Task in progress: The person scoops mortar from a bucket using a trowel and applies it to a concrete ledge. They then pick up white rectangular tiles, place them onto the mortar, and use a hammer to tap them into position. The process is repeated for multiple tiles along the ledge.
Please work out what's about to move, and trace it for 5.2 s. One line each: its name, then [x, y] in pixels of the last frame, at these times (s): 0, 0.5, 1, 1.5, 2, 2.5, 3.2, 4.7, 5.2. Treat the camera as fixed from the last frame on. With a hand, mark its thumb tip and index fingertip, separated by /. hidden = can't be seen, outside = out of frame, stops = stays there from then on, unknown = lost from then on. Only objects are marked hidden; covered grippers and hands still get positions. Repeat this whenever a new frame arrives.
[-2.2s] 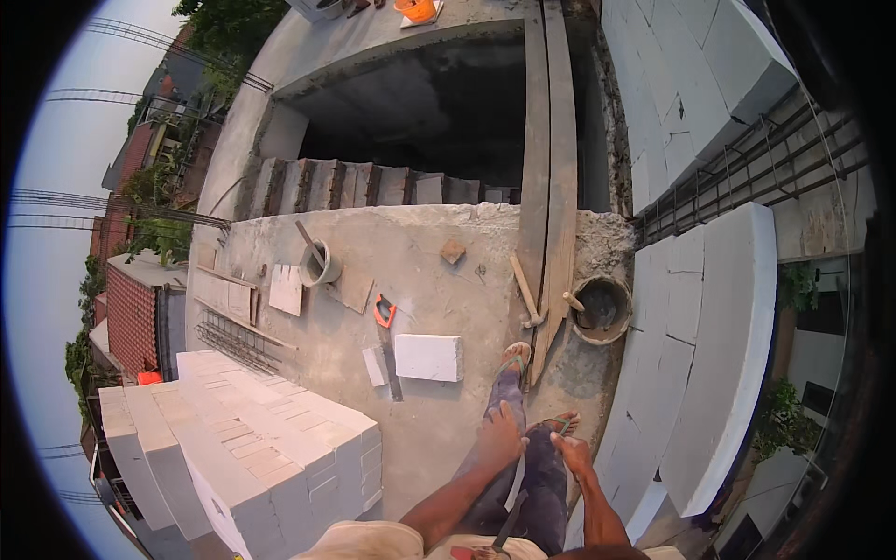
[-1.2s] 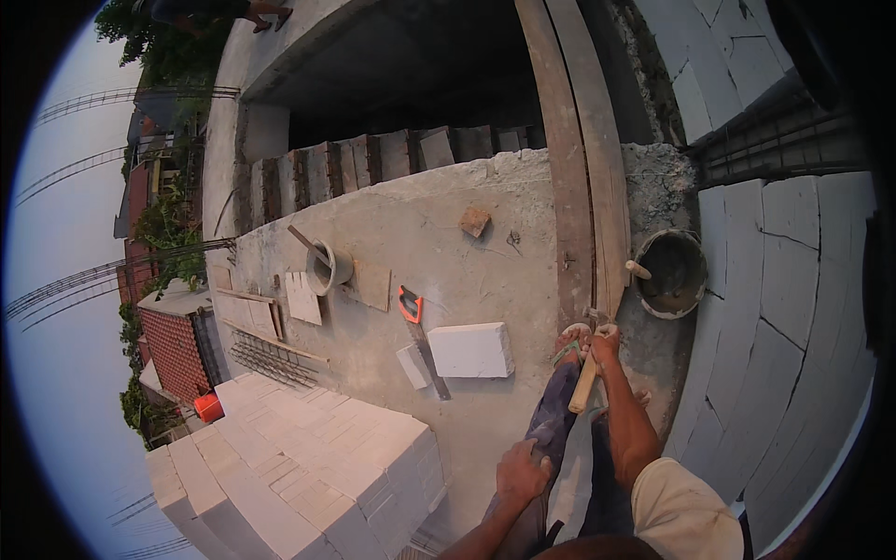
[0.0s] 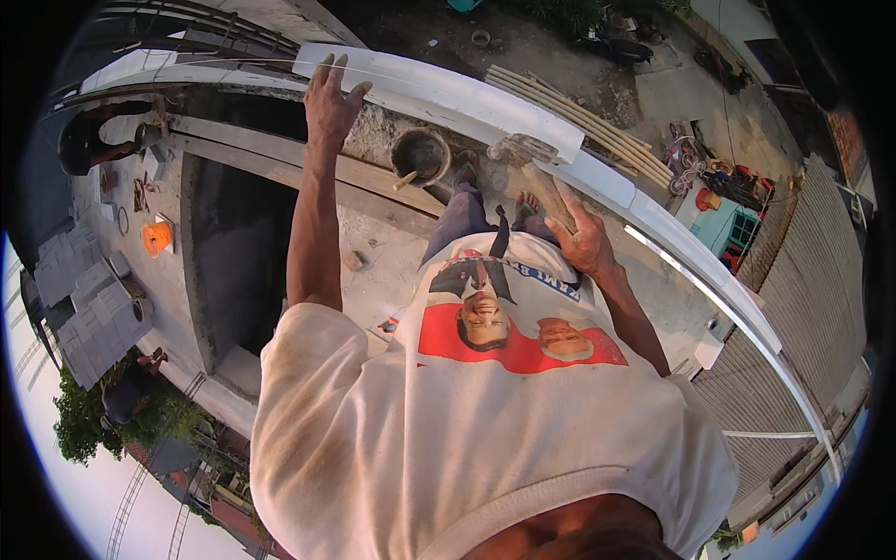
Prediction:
wooden-handled hammer: [542, 182] [526, 143] [508, 118] [486, 125] [500, 130] [426, 65] [421, 83] [559, 229] [504, 229]
left hand: [369, 85]/[346, 56] [387, 91]/[376, 52] [386, 91]/[375, 52] [382, 95]/[375, 52] [382, 95]/[374, 55] [360, 86]/[348, 61] [353, 90]/[348, 62] [480, 269]/[468, 271] [494, 318]/[467, 311]
right hand: [552, 223]/[560, 182] [533, 200]/[551, 164] [513, 183]/[531, 140] [498, 177]/[504, 132] [511, 182]/[520, 137] [461, 120]/[467, 70] [462, 126]/[450, 83] [568, 238]/[571, 243] [516, 241]/[514, 234]

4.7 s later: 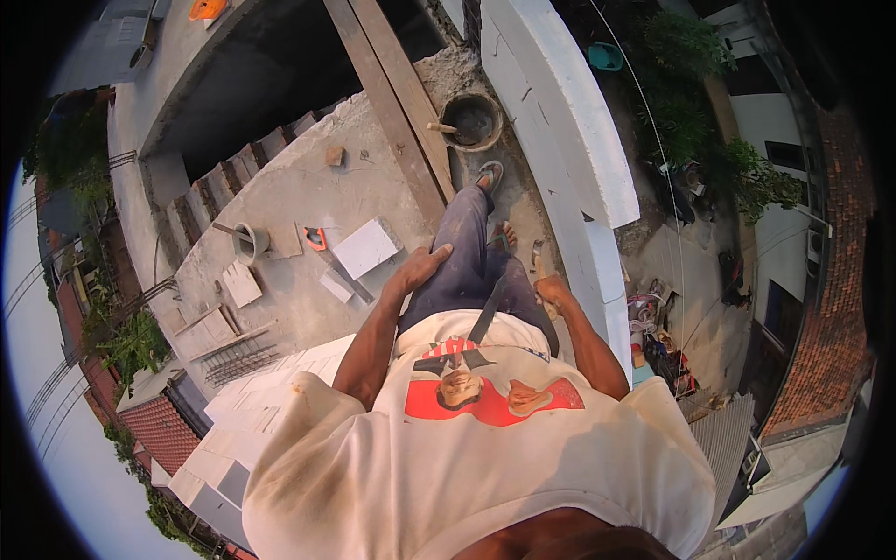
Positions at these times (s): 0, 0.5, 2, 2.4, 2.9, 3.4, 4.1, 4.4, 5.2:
wooden-handled hammer: [539, 273] [486, 237] [439, 212] stops
wooden-handled mortar trowel: [454, 132] [454, 132] [492, 174] [472, 232] [453, 286] [485, 340] [577, 280] [602, 237] [596, 260]
black mortar bucket: [470, 122] [470, 122] [476, 124] [421, 197] [403, 295] [468, 327] [486, 308] [435, 302] [383, 305]
left hand: [453, 249]/[437, 243] [421, 302]/[403, 277] [436, 125]/[460, 134] [365, 192]/[388, 206] [323, 260]/[363, 279] [400, 274]/[428, 301] [407, 280]/[450, 294] [358, 294]/[399, 293] [320, 318]/[350, 302]
right hand: [537, 287]/[536, 293] [486, 255]/[489, 248] [494, 194]/[495, 188] [476, 268]/[486, 257] [472, 320]/[480, 310] [494, 363]/[501, 359] [572, 324]/[570, 325] [589, 269]/[595, 261] [584, 269]/[577, 270]

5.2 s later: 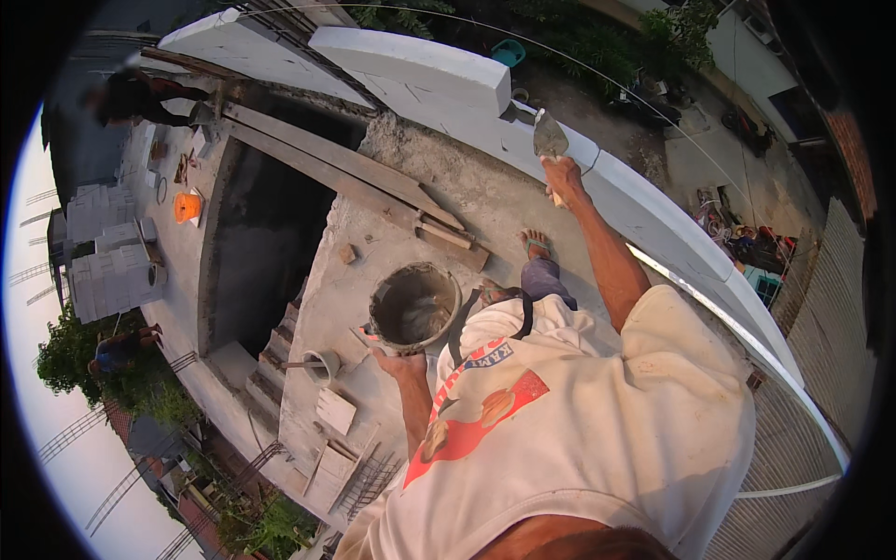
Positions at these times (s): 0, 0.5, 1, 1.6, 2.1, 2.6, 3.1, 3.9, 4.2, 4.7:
wooden-handled mortar trowel: [550, 144] [553, 162] [553, 156] [481, 234] [485, 257] [530, 233] [598, 165] [568, 170] [517, 137] [582, 178]
black mortar bucket: [414, 305] [408, 303] [414, 296] [437, 258] [456, 233] [467, 238] [438, 273] [432, 276] [434, 281] [441, 276]
left hand: [368, 348]/[393, 327] [357, 347]/[386, 329] [356, 333]/[385, 315] [363, 258]/[397, 259] [376, 210]/[417, 214] [395, 242]/[440, 236] [376, 286]/[408, 279] [369, 296]/[402, 286] [369, 297]/[403, 289] [379, 289]/[411, 279]
right hand: [546, 156]/[549, 167] [541, 170]/[540, 181] [544, 167]/[545, 177] [514, 256]/[513, 243] [511, 277]/[510, 268] [553, 256]/[563, 265] [606, 198]/[609, 189] [565, 182]/[552, 191] [519, 146]/[508, 161] [578, 193]/[572, 202]

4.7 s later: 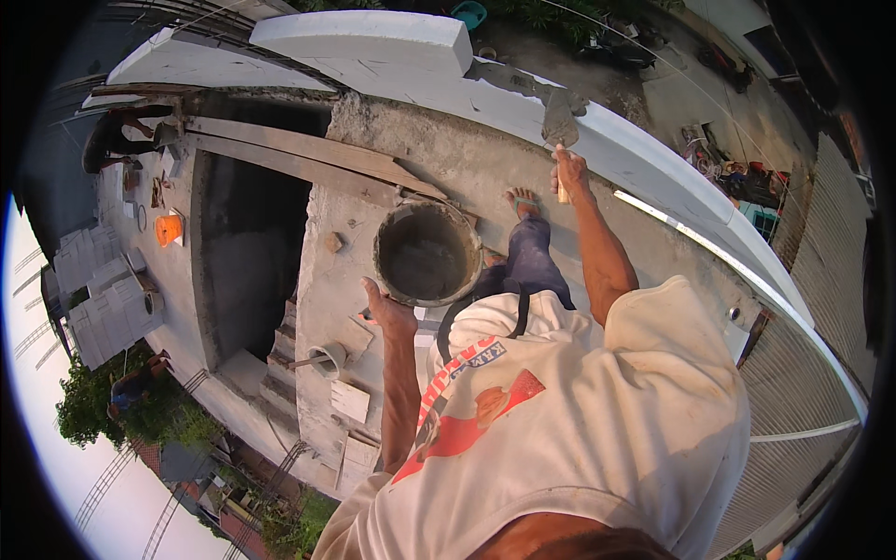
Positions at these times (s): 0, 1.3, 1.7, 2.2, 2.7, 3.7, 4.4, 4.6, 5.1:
wooden-handled mortar trowel: [560, 127] [534, 205] [607, 131] [583, 129] [636, 174] [569, 229] [656, 165] [654, 169] [660, 181]
black mortar bucket: [427, 253] [465, 217] [466, 248] [485, 238] [508, 213] [563, 196] [501, 230] [492, 231] [498, 223]
left hand: [365, 279]/[396, 262] [395, 238]/[433, 229] [400, 278]/[433, 271] [416, 265]/[453, 249] [431, 220]/[463, 207] [493, 166]/[525, 173] [435, 226]/[465, 217] [427, 234]/[456, 224] [428, 230]/[461, 220]
right hand: [558, 144]/[553, 155] [561, 228]/[568, 237] [622, 166]/[624, 155] [581, 145]/[582, 155] [631, 197]/[628, 202] [598, 256]/[609, 259] [663, 201]/[668, 193] [652, 202]/[658, 197] [657, 203]/[647, 206]

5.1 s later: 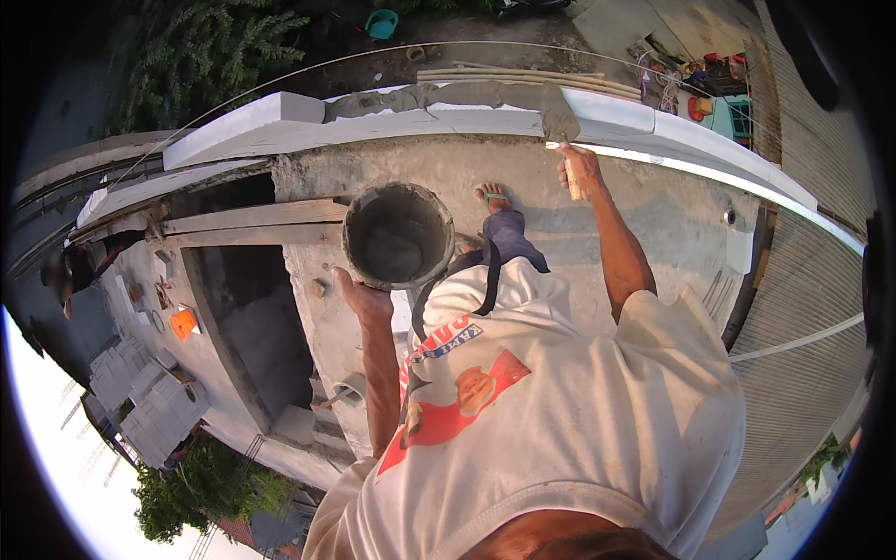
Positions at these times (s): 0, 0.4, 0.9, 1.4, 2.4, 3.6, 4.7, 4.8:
wooden-handled mortar trowel: [560, 122] [512, 156] [420, 211] [398, 231] [346, 123] [419, 173] hidden hidden
black mortar bucket: [398, 235] [392, 219] [369, 221] [359, 228] [406, 316] [414, 178] [407, 187] [407, 187]
left hand: [334, 267]/[367, 244] [324, 246]/[354, 233] [289, 244]/[326, 222] [298, 259]/[332, 239] [381, 366]/[403, 341] [397, 213]/[411, 197] [491, 451]/[484, 447] [501, 489]/[495, 488]
right hand: [562, 146]/[558, 152] [528, 203]/[535, 194] [441, 232]/[440, 224] [420, 258]/[437, 250] [315, 170]/[327, 165] [422, 185]/[427, 183] [418, 355]/[404, 347] [421, 402]/[405, 396]

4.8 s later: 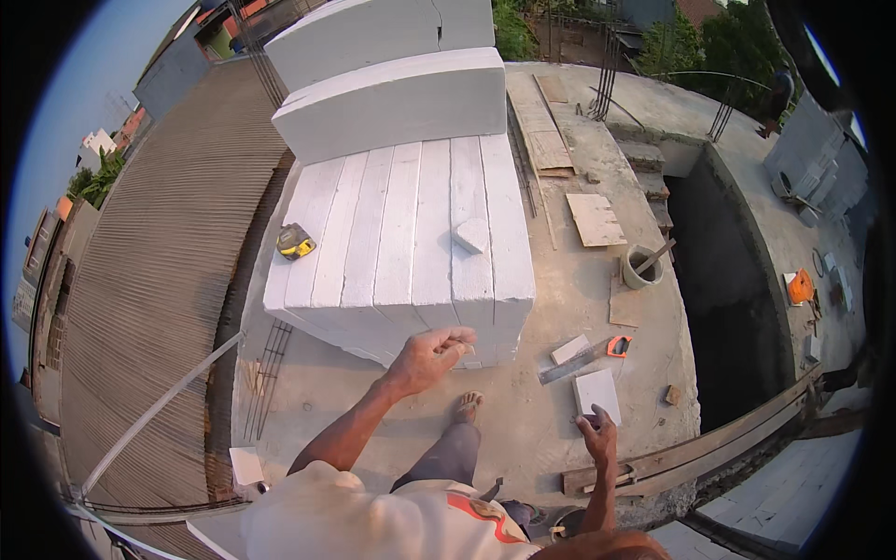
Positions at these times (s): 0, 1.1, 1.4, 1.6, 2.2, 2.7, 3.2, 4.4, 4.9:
long white rectangular block: [392, 109] [378, 132] [406, 136] [493, 176] [525, 554] outside outside outside outside
left hand: [457, 351]/[465, 336] [260, 140]/[275, 133] [242, 102]/[279, 95] [318, 45]/[367, 52] [665, 451]/[650, 463] outside outside outside outside
right hand: [579, 415]/[596, 401] [439, 138]/[417, 94] [480, 177]/[479, 123] [557, 292]/[594, 217] outside outside outside outside outside

